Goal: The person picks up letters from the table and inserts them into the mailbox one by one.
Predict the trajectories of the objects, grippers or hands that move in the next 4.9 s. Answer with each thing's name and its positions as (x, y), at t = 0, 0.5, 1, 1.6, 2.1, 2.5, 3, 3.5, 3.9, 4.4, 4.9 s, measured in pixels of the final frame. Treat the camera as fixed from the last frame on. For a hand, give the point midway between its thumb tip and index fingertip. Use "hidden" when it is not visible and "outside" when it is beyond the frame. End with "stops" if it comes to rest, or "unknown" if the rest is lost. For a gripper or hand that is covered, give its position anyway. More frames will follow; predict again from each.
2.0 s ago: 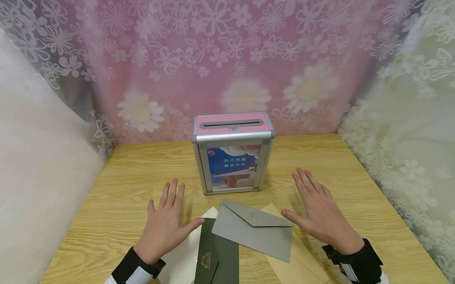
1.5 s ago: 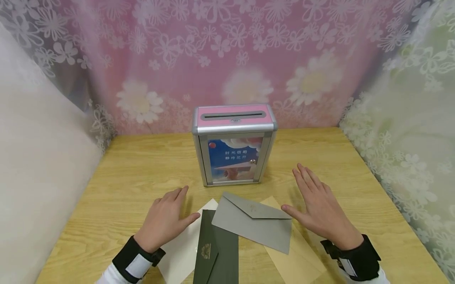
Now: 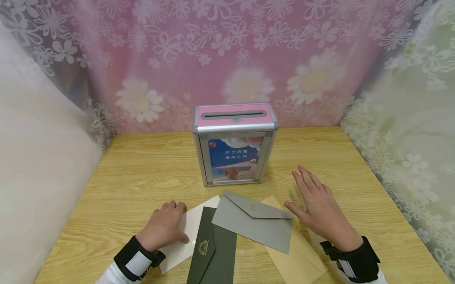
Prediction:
white envelope: (181, 234) (181, 224) (168, 210) (178, 185) (218, 153) (240, 126) (246, 79) (237, 58) (238, 90) (238, 98) (233, 108)
left hand: (191, 225) (185, 217) (166, 203) (166, 187) (201, 164) (219, 140) (226, 103) (222, 82) (224, 99) (223, 100) (217, 99)
right hand: (292, 188) (295, 188) (295, 188) (291, 186) (258, 173) (259, 155) (270, 106) (264, 79) (261, 86) (265, 73) (255, 100)

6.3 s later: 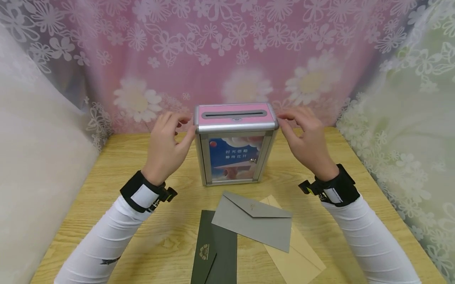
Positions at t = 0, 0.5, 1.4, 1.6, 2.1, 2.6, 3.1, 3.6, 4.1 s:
dark green envelope: (215, 252) (215, 252) (218, 254) (217, 253) (216, 251) (209, 243) (192, 235) (194, 218) (210, 193)
left hand: (196, 124) (197, 164) (220, 223) (218, 225) (213, 226) (207, 217) (192, 201) (189, 189) (201, 171)
right hand: (281, 120) (286, 148) (277, 174) (277, 175) (276, 177) (274, 179) (273, 180) (275, 176) (272, 175)

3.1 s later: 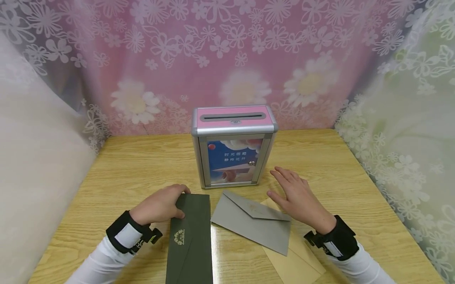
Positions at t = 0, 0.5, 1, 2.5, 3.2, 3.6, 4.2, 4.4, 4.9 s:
dark green envelope: (191, 238) (192, 222) (208, 197) (251, 141) (249, 84) (248, 56) (241, 75) (241, 88) (245, 96)
left hand: (191, 204) (188, 192) (200, 174) (230, 155) (226, 100) (225, 77) (222, 90) (222, 100) (224, 113)
right hand: (272, 182) (274, 178) (271, 178) (267, 151) (269, 100) (268, 76) (261, 87) (265, 77) (267, 71)

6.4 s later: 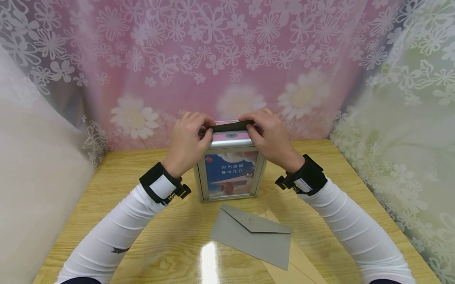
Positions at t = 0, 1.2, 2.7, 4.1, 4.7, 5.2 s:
gray envelope: (252, 237) (253, 238) (247, 237) (252, 181) (244, 158) (243, 130)
left hand: (215, 128) (245, 233) (245, 221) (229, 183) (228, 174) (225, 149)
right hand: (246, 123) (285, 158) (286, 174) (282, 181) (268, 179) (264, 151)

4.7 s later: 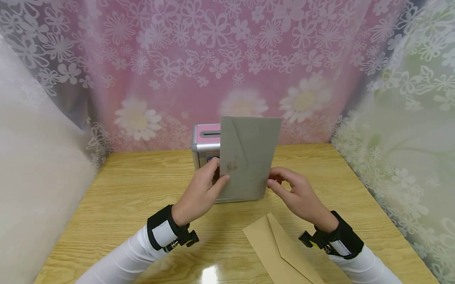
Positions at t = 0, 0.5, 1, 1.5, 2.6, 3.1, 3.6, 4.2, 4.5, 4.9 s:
gray envelope: (247, 159) (246, 132) (245, 89) (238, 79) (239, 85) (238, 107) (240, 114) (235, 123) (235, 127) (235, 129)
left hand: (230, 175) (228, 151) (223, 114) (219, 103) (219, 107) (220, 123) (223, 127) (218, 112) (218, 125) (218, 130)
right hand: (270, 181) (267, 153) (266, 118) (259, 105) (258, 108) (258, 108) (265, 91) (256, 116) (255, 122) (255, 124)

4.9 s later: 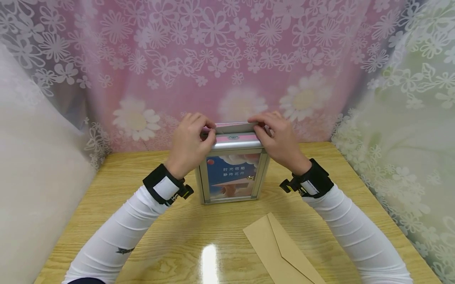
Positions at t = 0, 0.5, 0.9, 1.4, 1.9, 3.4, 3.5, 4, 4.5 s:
tan envelope: (284, 259) (284, 259) (284, 259) (284, 259) (285, 260) (269, 253) (268, 252) (268, 245) (273, 231)
left hand: (217, 130) (218, 134) (226, 153) (259, 198) (265, 224) (249, 224) (249, 222) (253, 210) (255, 196)
right hand: (254, 124) (262, 126) (283, 132) (287, 158) (287, 172) (277, 205) (274, 208) (275, 220) (288, 209)

